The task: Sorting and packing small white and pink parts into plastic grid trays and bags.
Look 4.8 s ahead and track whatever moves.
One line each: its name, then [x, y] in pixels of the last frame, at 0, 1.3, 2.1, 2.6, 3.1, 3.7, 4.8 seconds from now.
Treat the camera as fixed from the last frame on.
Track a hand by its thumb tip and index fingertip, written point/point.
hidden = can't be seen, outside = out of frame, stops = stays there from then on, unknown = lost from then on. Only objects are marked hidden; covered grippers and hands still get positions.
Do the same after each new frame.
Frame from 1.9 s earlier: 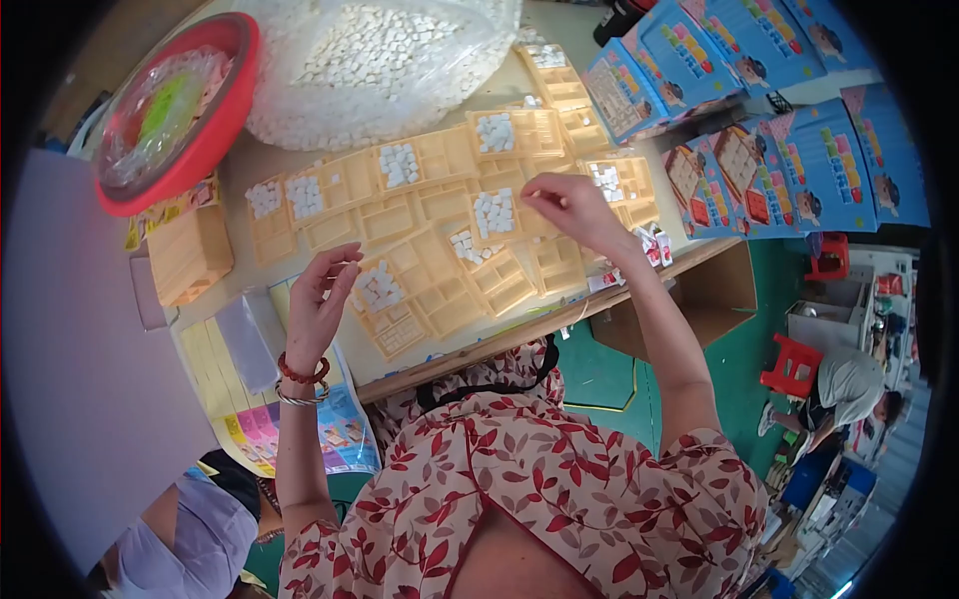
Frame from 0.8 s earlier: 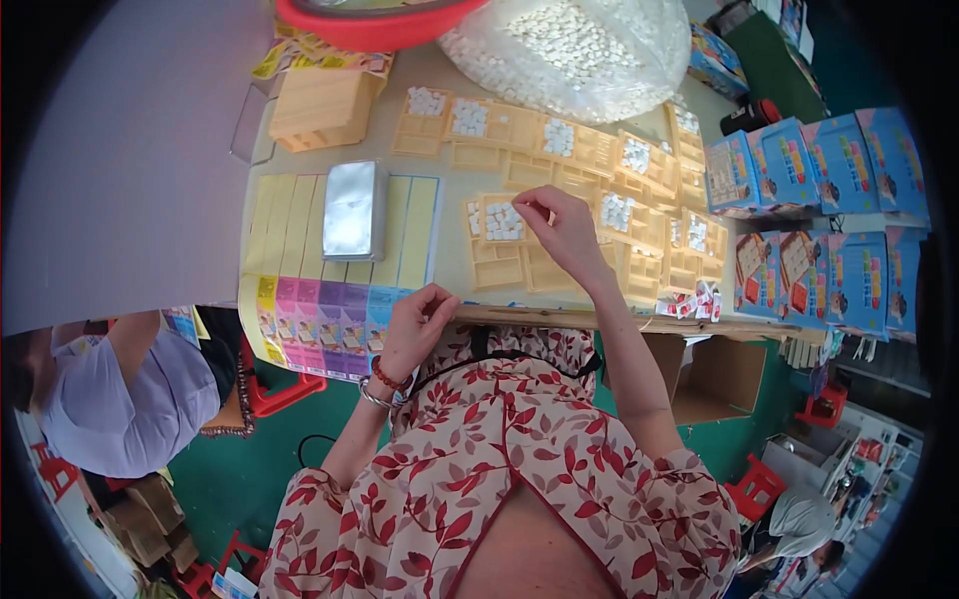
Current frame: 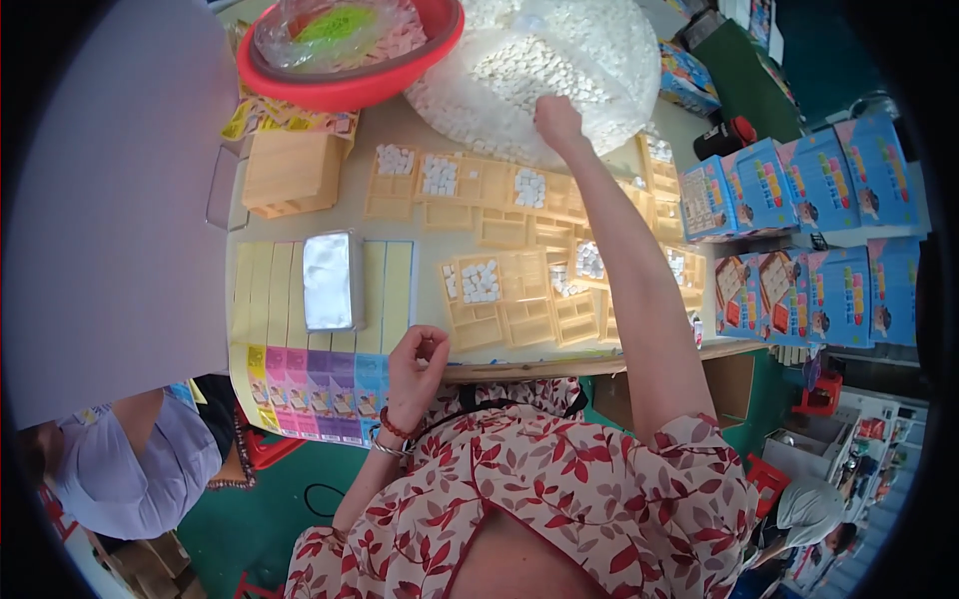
left hand: [444, 344]/[441, 339] [430, 352]/[429, 343] [281, 293]/[271, 283] [288, 154]/[298, 143] [352, 44]/[342, 9] [343, 48]/[339, 22] [342, 1]/outside
right hand: [538, 109]/[538, 107] [626, 328]/[638, 309] [405, 289]/[403, 280] [372, 2]/[375, 1] [530, 113]/[521, 113] [570, 209]/[560, 205] [529, 254]/[521, 252]

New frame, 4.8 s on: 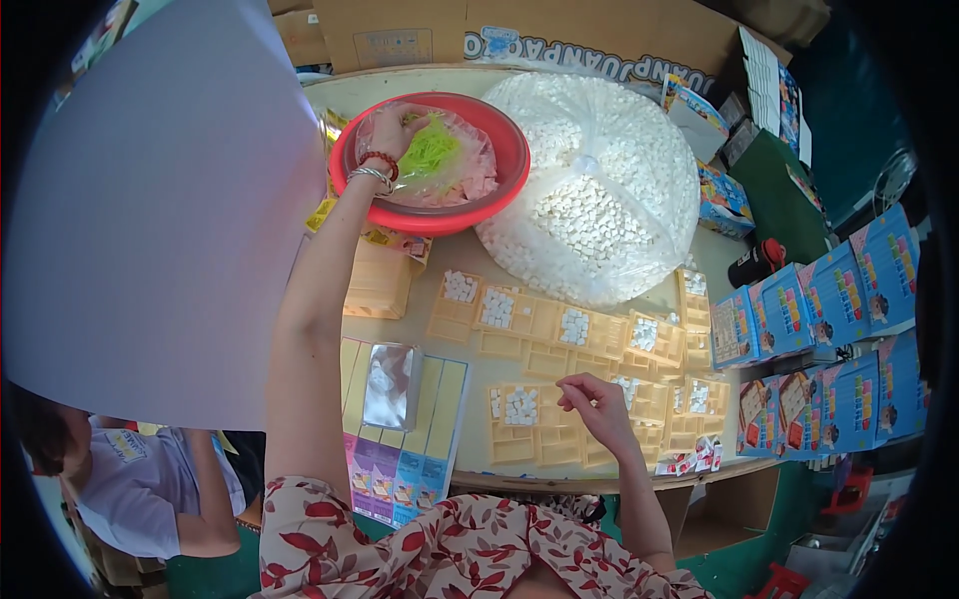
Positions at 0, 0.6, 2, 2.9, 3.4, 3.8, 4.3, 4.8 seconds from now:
bunch of thin green plastic sticks: [417, 120] [421, 104] [403, 119] [505, 367] [464, 369] [469, 366] [462, 374] [460, 379]
left hand: [429, 124]/[426, 115] [415, 105]/[411, 102] [407, 120]/[404, 112] [495, 368]/[495, 361] [483, 371]/[484, 366] [487, 365]/[486, 361] [479, 370]/[479, 368] [478, 375]/[478, 373]
right hand: [568, 388]/[562, 385] [560, 389]/[554, 387] [571, 396]/[565, 393] [519, 378]/[518, 371] [578, 319]/[569, 311] [557, 312]/[556, 310] [527, 351]/[523, 351] [528, 351]/[524, 348]

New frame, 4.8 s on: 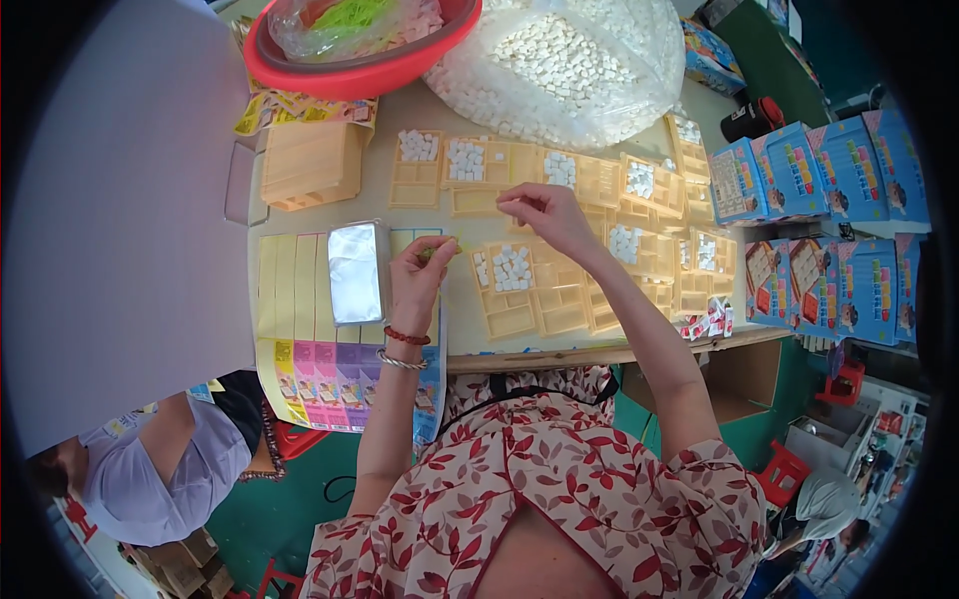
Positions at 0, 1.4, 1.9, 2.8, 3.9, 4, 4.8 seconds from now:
bunch of thin green plastic sticks: [432, 252] [411, 269] [415, 275] [482, 269] [480, 279] [477, 283] [451, 285]
left hand: [451, 243]/[452, 241] [426, 257]/[428, 257] [423, 266]/[425, 260] [494, 260]/[494, 267] [498, 275]/[499, 278] [497, 278]/[497, 282] [464, 276]/[470, 278]
right hand: [506, 207]/[500, 204] [460, 262]/[462, 252] [487, 232]/[492, 227] [506, 263]/[510, 271] [510, 280]/[510, 277] [509, 285]/[511, 281] [515, 323]/[513, 320]

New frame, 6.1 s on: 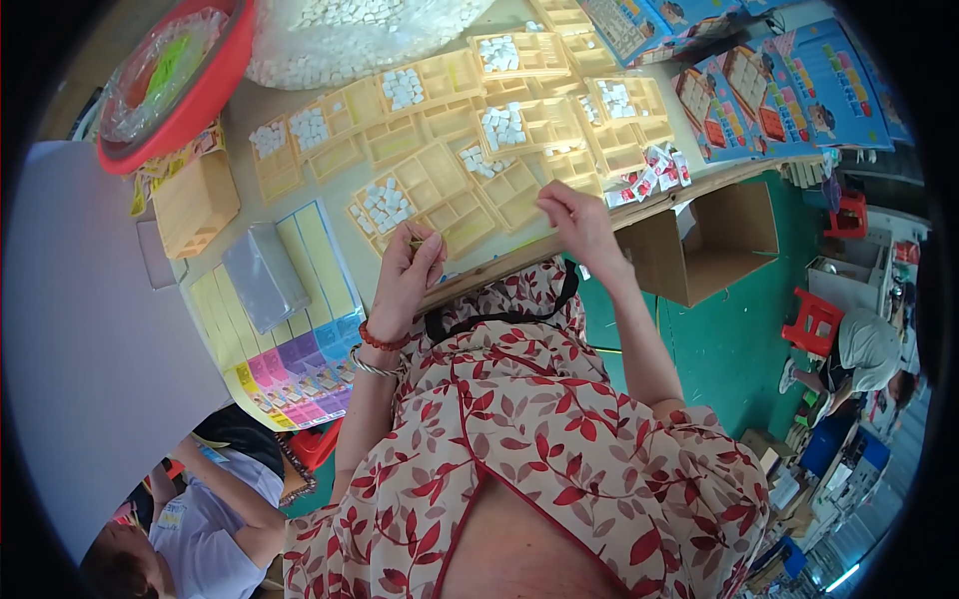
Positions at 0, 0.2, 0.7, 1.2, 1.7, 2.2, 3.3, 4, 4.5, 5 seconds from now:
bunch of thin green plastic sticks: [418, 243] [435, 238] [450, 230] [467, 221] [481, 217] [487, 213] [505, 202] [511, 214] [510, 212] [518, 188]
left hand: [436, 233]/[435, 240] [452, 233]/[450, 239] [508, 275]/[505, 268] [484, 219]/[488, 225] [497, 213]/[497, 222] [500, 208]/[499, 212] [489, 183]/[493, 183] [509, 190]/[512, 173] [513, 194]/[526, 193] [511, 181]/[528, 163]
right hand: [541, 202]/[543, 205] [545, 192]/[548, 189] [463, 240]/[467, 241] [586, 183]/[586, 180] [597, 185]/[602, 184] [511, 211]/[514, 213] [523, 210]/[521, 220] [586, 178]/[580, 171] [668, 140]/[670, 141] [549, 183]/[535, 181]

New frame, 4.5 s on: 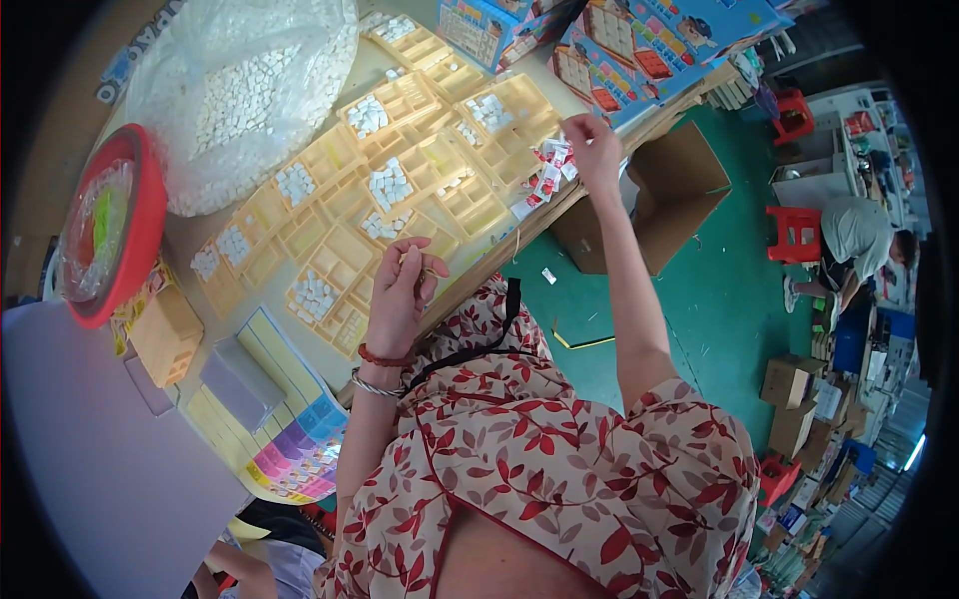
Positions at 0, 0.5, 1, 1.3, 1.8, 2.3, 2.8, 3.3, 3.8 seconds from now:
bunch of thin green plastic sticks: [420, 264] [415, 241] [395, 234] [389, 237] [387, 236] [362, 224] [355, 240] hidden hidden
left hand: [415, 247]/[429, 240] [405, 238]/[418, 213] [388, 238]/[389, 214] [396, 233]/[378, 208] [383, 235]/[367, 206] [355, 225]/[343, 200] [327, 218]/[331, 192] [301, 232]/[298, 212] [311, 229]/[311, 205]
right hand: [559, 127]/[563, 127] [446, 223]/[435, 225] [549, 91]/[554, 86] [439, 204]/[432, 191] [432, 155]/[438, 153] [420, 154]/[418, 150] [443, 104]/[448, 105] [430, 125]/[418, 123] [418, 87]/[411, 82]

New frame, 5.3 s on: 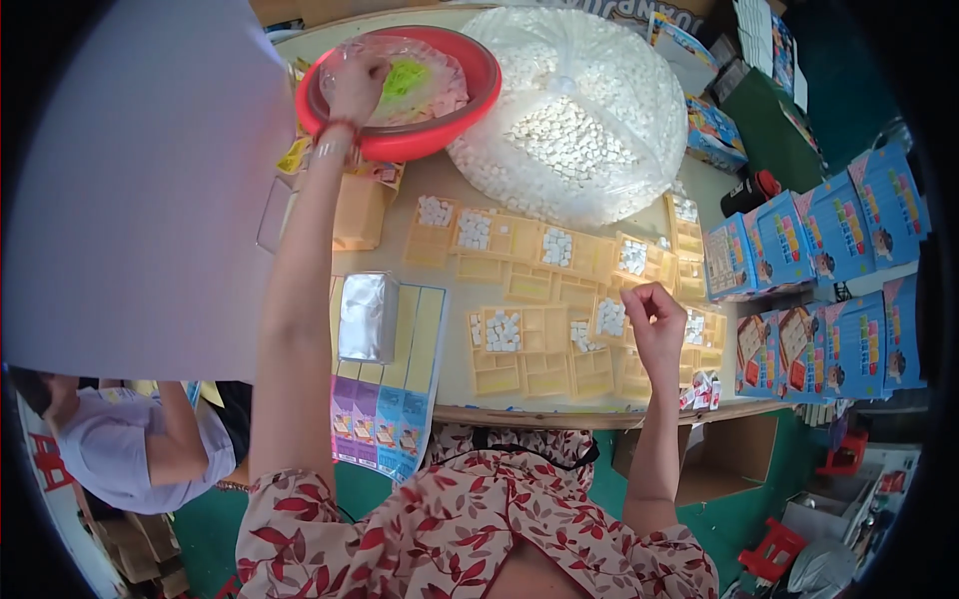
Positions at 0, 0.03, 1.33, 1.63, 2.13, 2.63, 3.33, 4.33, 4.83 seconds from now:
bunch of thin green plastic sticks: hidden hidden hidden hidden [597, 318] [578, 317] [588, 327] [558, 364] [517, 339]
left hand: [391, 72]/[381, 72] [389, 76]/[379, 73] [348, 60]/[353, 64] [524, 217]/[531, 219] [592, 312]/[596, 311] [572, 317]/[576, 317] [584, 320]/[589, 319] [555, 362]/[556, 362] [514, 337]/[517, 333]
right hand: [626, 296]/[633, 309] [624, 302]/[631, 315] [581, 374]/[585, 374] [591, 347]/[592, 330] [633, 340]/[624, 337] [664, 296]/[667, 299] [626, 317]/[622, 316] [596, 348]/[594, 353] [581, 308]/[579, 299]

